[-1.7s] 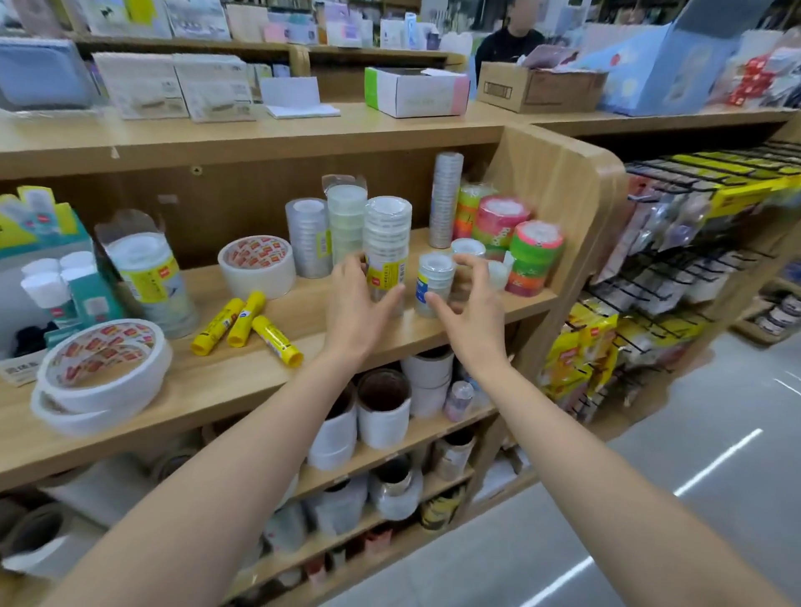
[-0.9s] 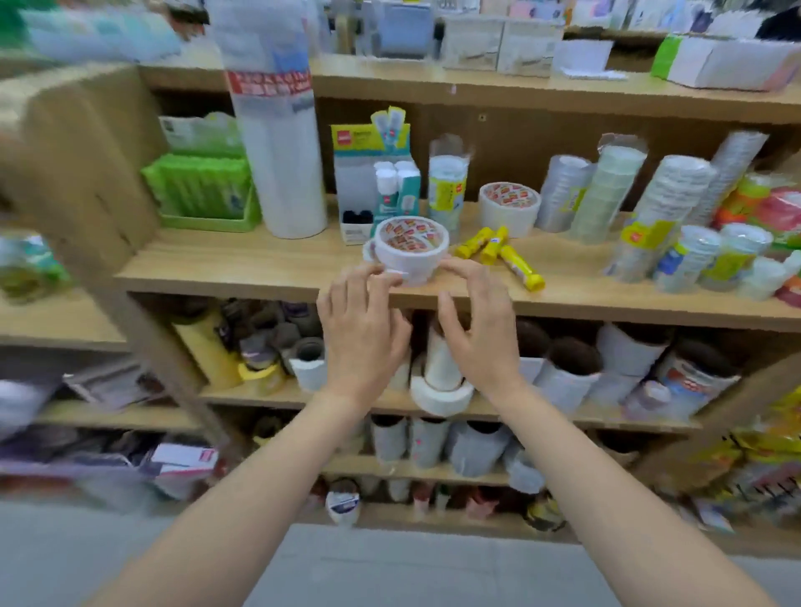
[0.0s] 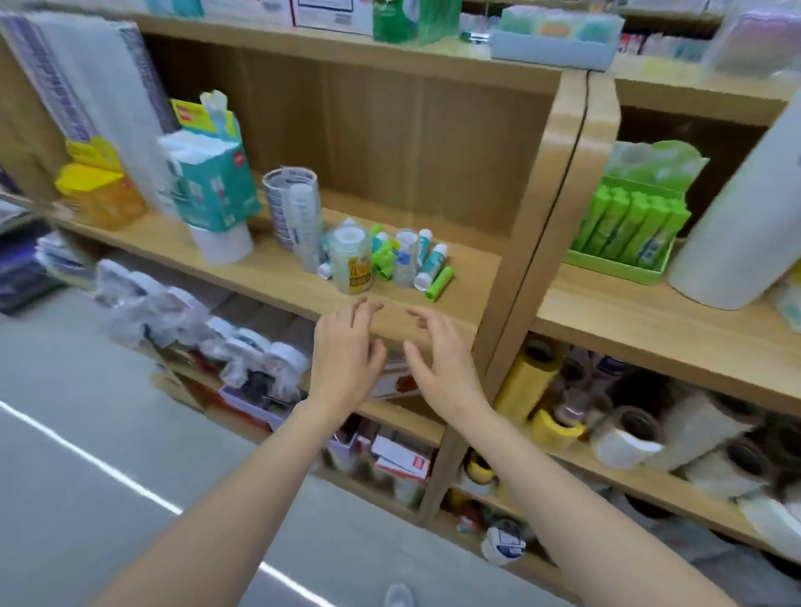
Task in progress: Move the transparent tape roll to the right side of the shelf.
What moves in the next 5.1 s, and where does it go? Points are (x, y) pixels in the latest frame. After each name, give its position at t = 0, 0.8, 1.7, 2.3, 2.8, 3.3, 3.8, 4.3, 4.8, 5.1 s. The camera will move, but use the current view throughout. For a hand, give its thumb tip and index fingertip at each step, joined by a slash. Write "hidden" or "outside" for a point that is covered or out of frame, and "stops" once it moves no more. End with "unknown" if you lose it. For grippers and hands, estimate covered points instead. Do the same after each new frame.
tall narrow stack of clear tape: (304, 227) (304, 227) (312, 220) (336, 290) (588, 508) outside outside outside outside outside
wide stack of clear tape with yellow label: (350, 259) (355, 248) (351, 257) (377, 312) (661, 556) outside outside outside outside outside
left hand: (374, 344)/(378, 309) (363, 271)/(354, 247) (323, 238)/(309, 224) (350, 297)/(348, 276) (608, 520)/(591, 451) outside outside outside outside outside
right hand: (405, 342)/(403, 310) (426, 298)/(429, 288) (335, 271)/(378, 245) (361, 315)/(409, 296) (649, 568)/(721, 528) outside outside outside outside outside

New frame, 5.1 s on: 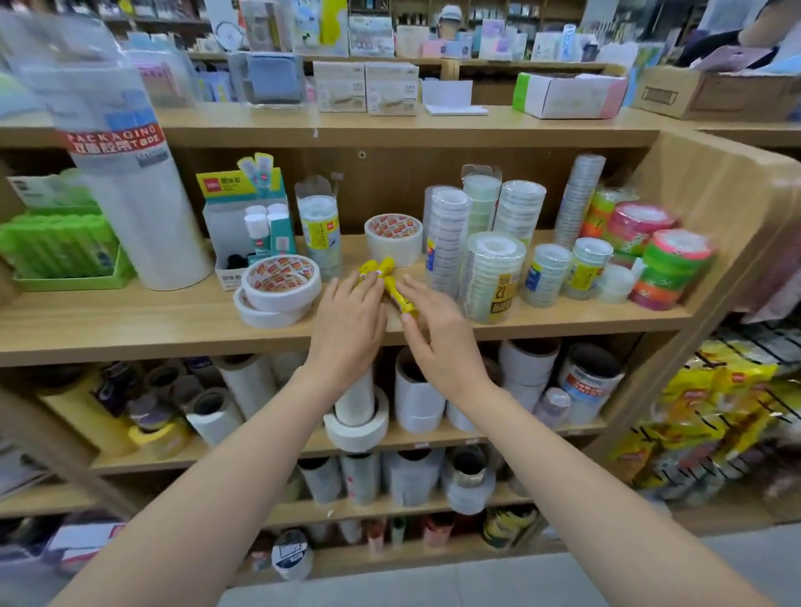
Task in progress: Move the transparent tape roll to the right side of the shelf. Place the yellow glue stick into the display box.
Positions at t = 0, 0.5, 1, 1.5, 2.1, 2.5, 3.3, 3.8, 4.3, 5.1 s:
yellow glue stick: (367, 269) (362, 275) (291, 319) (255, 327) (304, 315) (331, 309) outside outside outside outside
yellow glue stick: (386, 267) (386, 267) (386, 267) (371, 281) (359, 294) (350, 304) outside outside outside outside
yellow glue stick: (399, 295) (399, 307) (365, 303) (348, 290) (373, 300) (370, 302) outside outside outside outside
left hand: (383, 303)/(376, 287) (361, 298)/(358, 288) (295, 339)/(293, 322) (262, 339)/(257, 322) (313, 328)/(303, 310) (342, 321)/(333, 306) outside outside outside outside
right hand: (403, 315)/(397, 288) (406, 316)/(406, 290) (363, 330)/(370, 291) (338, 303)/(355, 286) (367, 315)/(370, 292) (367, 326)/(366, 300) outside outside outside outside

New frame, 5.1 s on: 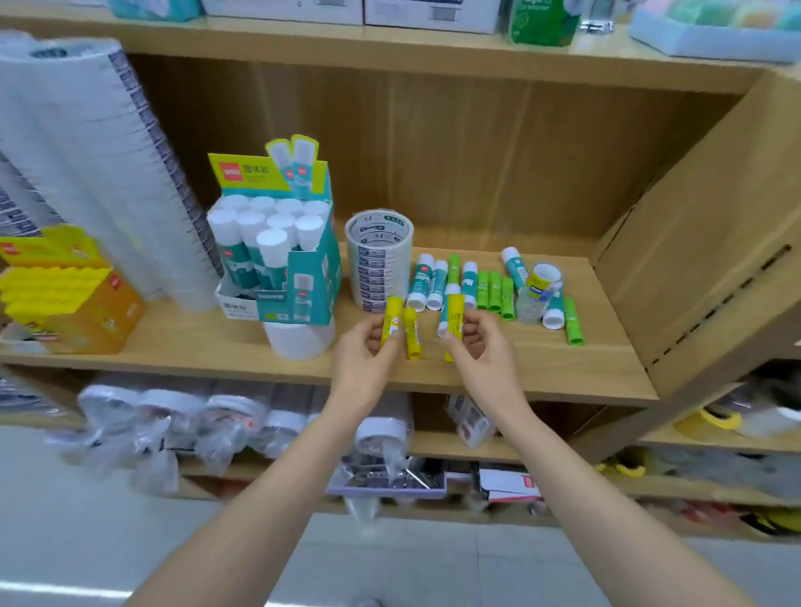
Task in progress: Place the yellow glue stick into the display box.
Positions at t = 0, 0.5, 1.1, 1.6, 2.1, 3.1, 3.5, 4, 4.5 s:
yellow glue stick: (392, 322) (183, 387) outside (27, 308) (33, 315) (38, 307) (31, 306) (42, 312) (42, 312)
yellow glue stick: (454, 325) (242, 389) (54, 307) (36, 284) (31, 306) (53, 315) (66, 321) (58, 322) (61, 314)
left hand: (396, 334)/(396, 318) (184, 398)/(170, 391) outside (10, 313)/outside (11, 320)/(3, 295) (3, 318)/(13, 303) outside/(6, 296) (25, 350)/(10, 292) (25, 337)/(8, 278)
right hand: (443, 332)/(455, 316) (217, 411)/(231, 344) outside/(30, 273) outside/(2, 250) outside (3, 327)/(27, 292) (36, 340)/(20, 315) (14, 324)/(37, 314) (42, 339)/(34, 296)

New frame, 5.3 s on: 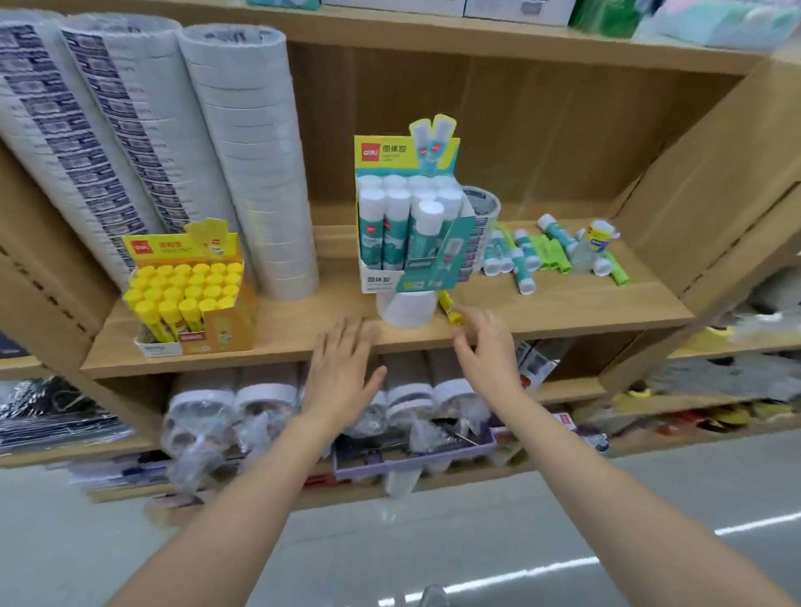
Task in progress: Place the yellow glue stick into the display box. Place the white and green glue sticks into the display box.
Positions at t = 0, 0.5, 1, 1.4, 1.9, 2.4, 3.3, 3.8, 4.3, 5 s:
yellow glue stick: (448, 307) (449, 314) (376, 365) (158, 319) (156, 321) (156, 313) (172, 317) hidden hidden hidden
white and teal glue stick: (489, 254) (489, 254) (489, 254) (489, 254) (489, 254) (489, 254) (489, 254) (489, 254) (489, 254) (483, 278)
white and teal glue stick: (522, 272) (522, 272) (522, 272) (522, 272) (522, 272) (522, 272) (522, 272) (522, 272) (538, 275) (545, 280)
white and teal glue stick: (502, 252) (502, 252) (502, 252) (502, 252) (502, 252) (502, 252) (502, 252) (502, 252) (502, 252) (489, 284)
left hand: (383, 358)/(373, 318) (381, 362)/(371, 316) (303, 352)/(314, 319) (137, 370)/(100, 307) (136, 369)/(136, 319) (141, 374)/(139, 318) (378, 392)/(374, 352) (509, 323)/(513, 277) (529, 279)/(518, 249) (516, 287)/(497, 271)
right hand: (457, 330)/(451, 309) (444, 324)/(453, 293) (365, 379)/(378, 333) (138, 328)/(181, 291) (142, 335)/(142, 306) (151, 336)/(137, 311) (451, 370)/(448, 344) (541, 300)/(536, 273) (543, 291)/(541, 284) (555, 291)/(544, 270)

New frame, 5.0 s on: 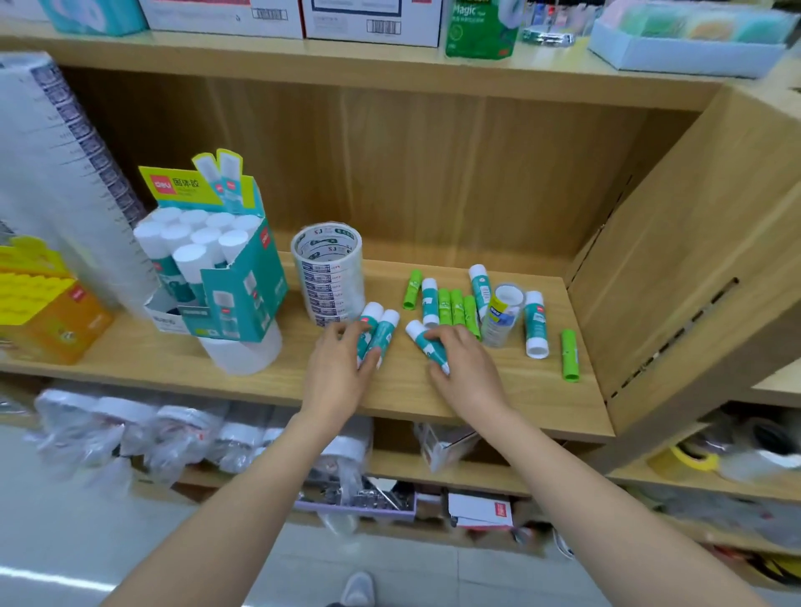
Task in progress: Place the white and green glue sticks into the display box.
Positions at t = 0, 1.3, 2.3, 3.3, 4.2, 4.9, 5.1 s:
white and teal glue stick: (368, 329) (365, 326) (474, 476) outside outside outside outside
white and teal glue stick: (427, 345) (447, 365) (546, 506) outside outside outside outside
left hand: (376, 349)/(365, 327) (364, 354)/(377, 354) (486, 475)/(482, 473) outside outside outside outside
right hand: (432, 361)/(427, 333) (443, 376)/(455, 324) (537, 503)/(579, 465) outside outside outside outside

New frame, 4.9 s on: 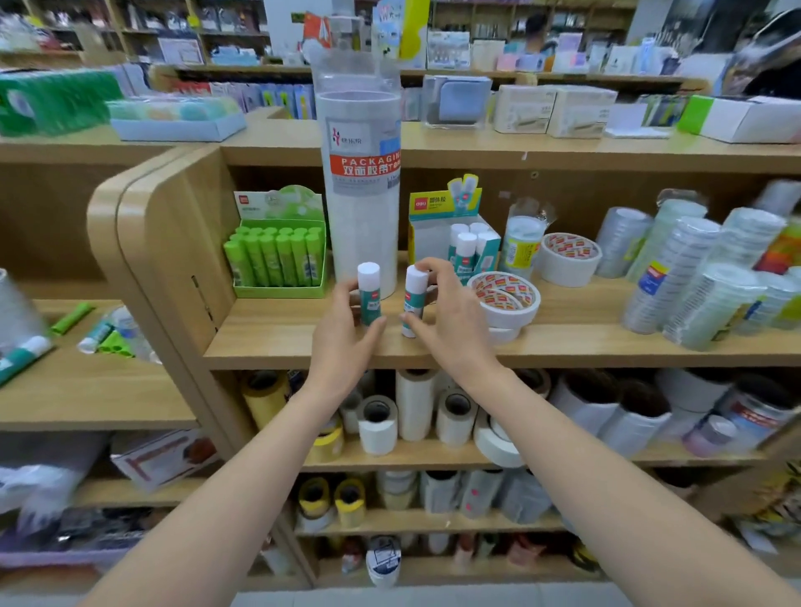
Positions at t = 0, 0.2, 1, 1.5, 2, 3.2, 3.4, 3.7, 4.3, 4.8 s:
white and teal glue stick: (369, 295) (370, 297) (371, 297) (371, 297) (371, 297) (376, 300) (397, 308) (400, 302) (412, 276) (390, 270)
white and teal glue stick: (414, 300) (410, 301) (411, 300) (411, 300) (411, 300) (443, 307) (461, 322) (482, 294) (469, 254) (434, 265)
pair of stacked white tape rolls: (502, 304) (502, 304) (515, 305) (591, 298) stops
partly empty teal glue stick display box: (451, 235) (451, 235) (451, 235) (451, 235) (451, 235) (435, 267) (439, 279) (443, 282) (440, 280) (433, 271)
left hand: (386, 317)/(365, 282) (382, 325)/(347, 279) (461, 370)/(478, 325) (520, 364)/(500, 332) (409, 325)/(347, 280) (388, 309)/(378, 295) (409, 316)/(403, 298) (411, 315)/(403, 292) (423, 287)/(408, 268) (400, 282)/(392, 258)
right hand: (402, 316)/(419, 267) (400, 329)/(415, 262) (486, 331)/(492, 298) (576, 328)/(576, 290) (461, 305)/(478, 246) (431, 298)/(452, 308) (448, 315)/(459, 312) (473, 293)/(482, 267) (460, 250)/(488, 219) (424, 272)/(440, 243)

